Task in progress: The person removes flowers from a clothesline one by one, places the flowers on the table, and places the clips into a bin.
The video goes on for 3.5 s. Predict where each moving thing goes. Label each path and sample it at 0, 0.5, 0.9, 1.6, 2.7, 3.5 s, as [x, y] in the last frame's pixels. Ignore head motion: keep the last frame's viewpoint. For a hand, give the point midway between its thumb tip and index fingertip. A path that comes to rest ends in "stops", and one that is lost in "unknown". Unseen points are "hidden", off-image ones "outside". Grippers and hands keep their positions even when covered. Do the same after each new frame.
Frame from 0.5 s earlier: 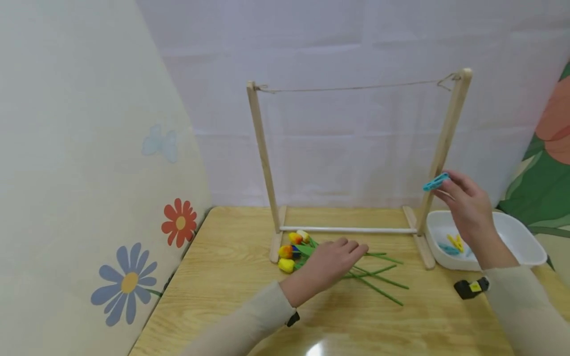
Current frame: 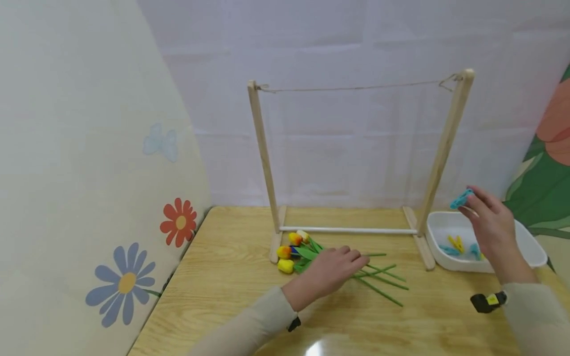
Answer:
blue clothespin: [461, 199] [475, 212] [475, 214] [482, 222] [463, 235] [463, 235]
left hand: [340, 261] [338, 264] [338, 266] [341, 268] [313, 266] [294, 256]
right hand: [446, 191] [456, 201] [456, 203] [466, 212] [464, 212] [450, 214]

